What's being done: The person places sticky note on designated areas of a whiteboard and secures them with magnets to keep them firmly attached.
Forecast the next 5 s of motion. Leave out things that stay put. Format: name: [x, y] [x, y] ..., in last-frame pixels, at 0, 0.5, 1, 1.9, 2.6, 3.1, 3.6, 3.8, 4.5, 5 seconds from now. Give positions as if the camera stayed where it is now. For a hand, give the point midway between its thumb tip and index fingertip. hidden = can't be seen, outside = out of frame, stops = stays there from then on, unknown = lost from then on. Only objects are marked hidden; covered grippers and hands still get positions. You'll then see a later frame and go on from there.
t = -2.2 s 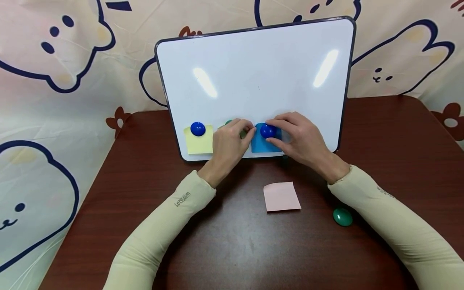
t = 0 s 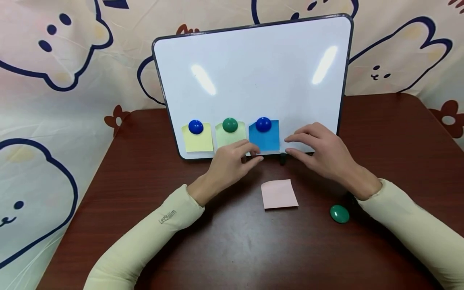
pink sticky note: [279, 194] [279, 194] [279, 194] [279, 194] [279, 194] [279, 194] [279, 195] [279, 196] [273, 188] [274, 176]
round green magnet: [339, 213] [339, 213] [339, 213] [339, 213] [338, 213] [337, 213] [335, 212] [334, 212] [329, 205] [326, 198]
left hand: [256, 157] [258, 178] [253, 177] [258, 186] [259, 187] [259, 185] [259, 185] [258, 184] [256, 173] [258, 163]
right hand: [283, 147] [295, 173] [308, 198] [332, 216] [331, 216] [331, 216] [328, 215] [328, 214] [323, 208] [320, 202]

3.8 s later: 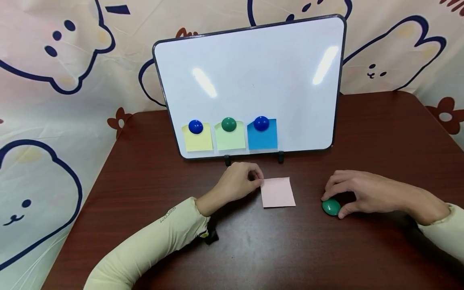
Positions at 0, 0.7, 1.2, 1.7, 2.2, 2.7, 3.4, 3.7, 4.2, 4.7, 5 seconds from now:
pink sticky note: [277, 193] [271, 185] [272, 174] [276, 166] [279, 162] [281, 153] [280, 148] [281, 146] [284, 145] [289, 142] [293, 139]
round green magnet: [331, 207] [326, 201] [323, 194] [322, 194] stops
left hand: [257, 182] [255, 171] [256, 161] [260, 155] [262, 150] [262, 143] [262, 138] [263, 136] [266, 134] [271, 131] [275, 129]
right hand: [325, 210] [321, 203] [318, 198] [317, 197] stops

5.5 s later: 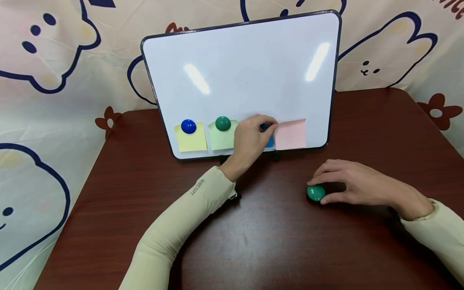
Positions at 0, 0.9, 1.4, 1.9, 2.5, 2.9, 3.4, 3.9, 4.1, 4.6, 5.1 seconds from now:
round green magnet: [315, 193] [316, 193] [315, 191] [313, 182] [311, 184] [311, 183] [311, 183] [310, 179] [308, 176] [305, 165] [303, 153]
right hand: [311, 195] [310, 196] [311, 194] [309, 186] [307, 187] [307, 187] [308, 187] [306, 182] [305, 179] [302, 167] [298, 156]

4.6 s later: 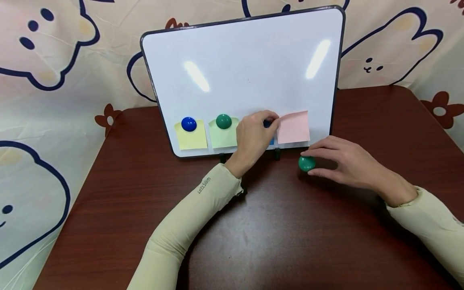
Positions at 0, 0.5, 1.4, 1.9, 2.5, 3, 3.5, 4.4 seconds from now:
round green magnet: [307, 164] [304, 152] [301, 142] [299, 137] [297, 130] [295, 124] [294, 119] hidden
right hand: [303, 166] [300, 155] [299, 146] [296, 141] [293, 133] [291, 127] [291, 122] unknown

